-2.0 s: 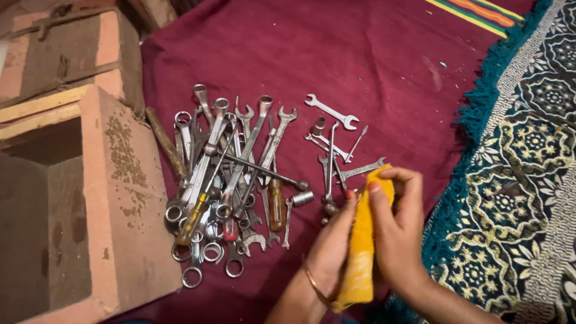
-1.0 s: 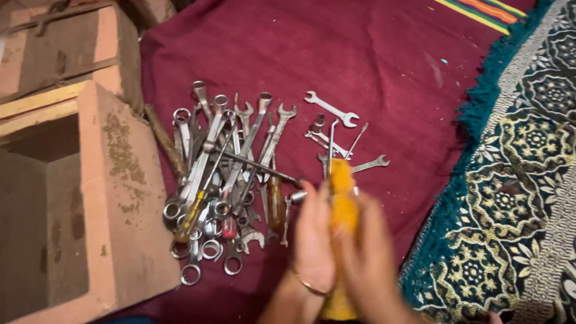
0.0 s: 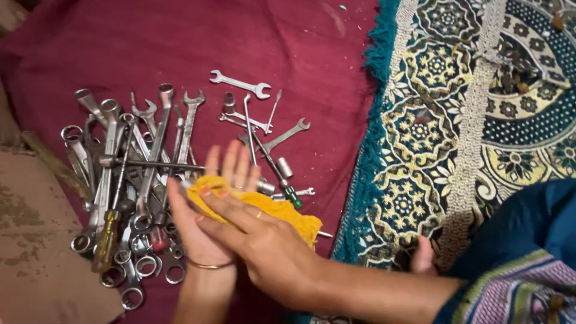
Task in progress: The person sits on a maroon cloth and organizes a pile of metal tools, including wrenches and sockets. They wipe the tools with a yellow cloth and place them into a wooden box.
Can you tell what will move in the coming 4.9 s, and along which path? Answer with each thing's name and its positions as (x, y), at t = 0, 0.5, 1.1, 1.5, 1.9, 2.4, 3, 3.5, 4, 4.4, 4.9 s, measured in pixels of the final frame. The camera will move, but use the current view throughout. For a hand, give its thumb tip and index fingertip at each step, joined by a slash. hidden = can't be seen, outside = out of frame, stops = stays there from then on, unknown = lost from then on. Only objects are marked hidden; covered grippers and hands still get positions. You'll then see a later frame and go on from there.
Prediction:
yellow cloth: (265, 212) (246, 170) (282, 233) (319, 163) (310, 179) (318, 191) (327, 155) stops
large steel socket: hidden (225, 177) (208, 176) (198, 175) (206, 192) (225, 227) (219, 243) stops
left hand: (166, 177)/(216, 140) (199, 164)/(228, 148) (221, 169)/(267, 157) (220, 174)/(204, 168) (238, 182)/(213, 183) (250, 214)/(231, 192) (238, 215)/(225, 198) (232, 233)/(227, 215) (200, 223)/(191, 201) (164, 217)/(143, 188) (99, 225)/(108, 207)
right hand: (245, 237)/(204, 214) (252, 182)/(246, 143) (266, 169)/(243, 154) (346, 87)/(335, 86) (311, 113)/(308, 102) (315, 134)/(315, 129) (257, 231)/(264, 223) outside (259, 233)/(259, 219) (231, 184)/(230, 152) (216, 245)/(234, 230)

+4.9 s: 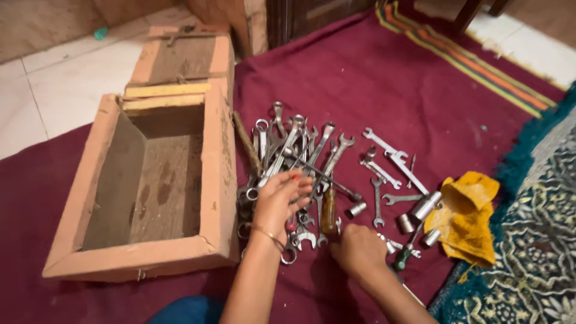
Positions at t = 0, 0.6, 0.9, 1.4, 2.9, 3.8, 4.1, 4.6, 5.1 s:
bunch of open-ended wrenches: hidden (327, 209) (342, 200) (348, 212) (343, 209) (355, 217) (350, 217) stops
left hand: (295, 180)/(299, 174) (314, 186)/(333, 180) (314, 171)/(350, 165) (335, 184)/(352, 180) (330, 184)/(340, 177) (340, 191)/(348, 185) (340, 192)/(346, 189) (338, 193)/(341, 189) (341, 187)/(349, 189)
right hand: (336, 244)/(351, 242) (382, 190)/(384, 190) (374, 180)/(380, 174) (376, 194)/(374, 198) (381, 177)/(386, 174) (384, 249)/(384, 242) (400, 230)/(396, 223) (400, 251)/(395, 249) (389, 197)/(386, 195)

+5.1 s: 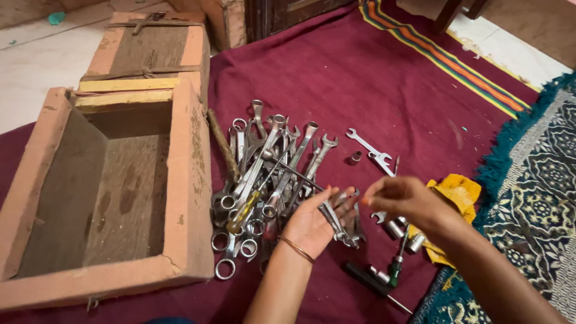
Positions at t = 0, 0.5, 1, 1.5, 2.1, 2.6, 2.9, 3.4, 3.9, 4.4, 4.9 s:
bunch of open-ended wrenches: (333, 221) (335, 210) (332, 218) (336, 209) (337, 211) (329, 213) (334, 216) (327, 206) (293, 209) (277, 225) (274, 216)
bright open-ended wrench: (369, 147) (369, 147) (369, 147) (363, 144) (382, 151) (327, 210) (332, 210) (328, 205) (303, 217) (278, 230) (275, 220)
left hand: (326, 190)/(335, 192) (317, 181)/(346, 180) (322, 197)/(327, 188) (316, 183)/(342, 183) (319, 188)/(339, 182) (326, 195)/(337, 188) (308, 186)/(343, 187) (304, 176)/(335, 177) (292, 193)/(298, 184) (273, 197)/(286, 200) (264, 185)/(284, 189)
right hand: (375, 201)/(373, 199) (365, 231)/(374, 230) (363, 209)/(369, 204) (371, 151)/(377, 149) (383, 157)/(384, 157) (390, 216)/(386, 208) (385, 217)/(380, 211) (373, 185)/(382, 182) (346, 180)/(343, 179) (302, 251)/(317, 248) (317, 249)/(327, 246)

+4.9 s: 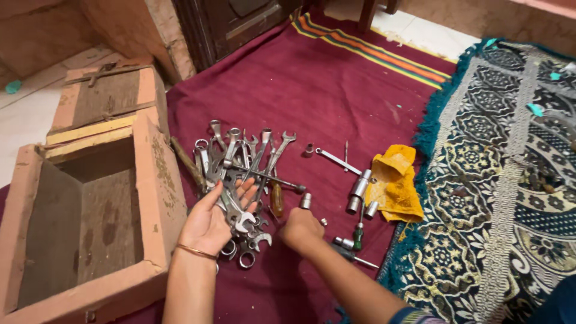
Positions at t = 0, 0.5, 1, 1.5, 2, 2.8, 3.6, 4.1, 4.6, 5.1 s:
bunch of open-ended wrenches: (234, 207) (243, 218) (239, 208) (225, 213) (226, 208) (222, 207) (222, 207) (221, 207) (225, 211) (208, 200)
left hand: (220, 183)/(238, 183) (228, 191)/(236, 190) (220, 179)/(239, 186) (207, 186)/(223, 192) (208, 180)/(221, 186) (204, 180)/(217, 184) (202, 178)/(215, 183) (203, 179)/(215, 184) (220, 182)/(228, 184) (209, 185)/(212, 184)
right hand: (283, 229)/(293, 226) (269, 192)/(269, 196) (259, 216)/(266, 210) (272, 220)/(279, 210) (246, 220)/(269, 190) (254, 211)/(240, 191) (256, 215)/(252, 208) (258, 223)/(256, 207) (234, 193)/(237, 192) (237, 204)/(227, 180)

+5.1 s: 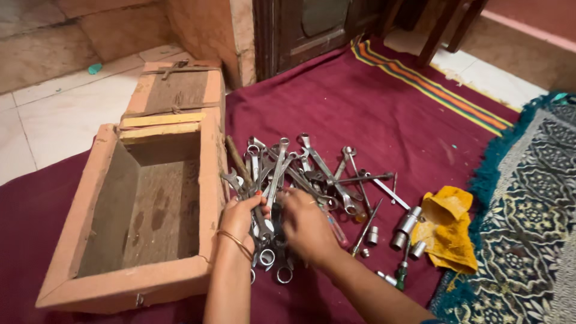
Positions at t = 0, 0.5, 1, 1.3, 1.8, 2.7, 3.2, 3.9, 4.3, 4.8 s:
bunch of open-ended wrenches: (254, 210) (251, 215) (245, 214) (245, 215) (242, 210) (243, 213) (238, 224) (244, 226) (247, 223) (271, 225)
wooden-handled hammer: (239, 163) (239, 163) (239, 163) (252, 184) (314, 178) (338, 174) stops
left hand: (258, 196)/(260, 195) (254, 196)/(257, 197) (246, 190)/(250, 194) (248, 192)/(248, 194) (244, 190)/(246, 191) (248, 195)/(248, 196) (242, 207)/(244, 208) (244, 203)/(247, 207) (246, 201)/(250, 202) (271, 205)/(275, 208)
right hand: (287, 221)/(281, 195) (299, 222)/(290, 210) (257, 236)/(250, 203) (281, 238)/(273, 217) (318, 238)/(318, 214) (281, 215)/(285, 207) (319, 207)/(315, 196) (266, 213)/(277, 213) (276, 204)/(281, 210) (307, 188)/(299, 203)

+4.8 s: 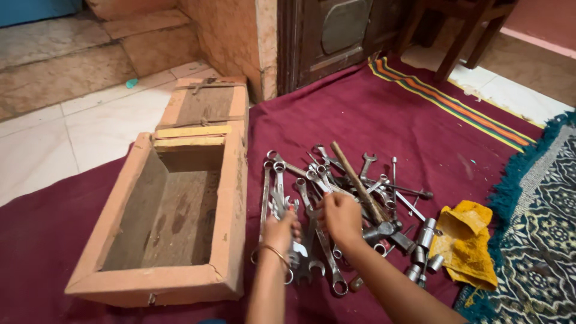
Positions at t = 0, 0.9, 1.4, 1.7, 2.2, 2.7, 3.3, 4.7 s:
bunch of open-ended wrenches: (290, 229) (257, 214) (263, 217) (272, 221) (273, 215) (299, 234) (311, 238) (308, 235)
wooden-handled hammer: (357, 184) (357, 184) (357, 184) (357, 184) (357, 184) (358, 177) (416, 213) (416, 213)
left hand: (291, 210)/(294, 213) (264, 195)/(267, 198) (264, 192)/(271, 195) (275, 196)/(280, 200) (274, 195)/(279, 200) (297, 203)/(300, 208) (314, 207)/(316, 211) (309, 208)/(311, 214)
right hand: (327, 195)/(318, 208) (316, 231)/(310, 212) (285, 214)/(282, 202) (320, 217)/(337, 188) (292, 252)/(294, 221) (342, 232)/(346, 229) (331, 222)/(332, 211) (328, 213)/(343, 206)

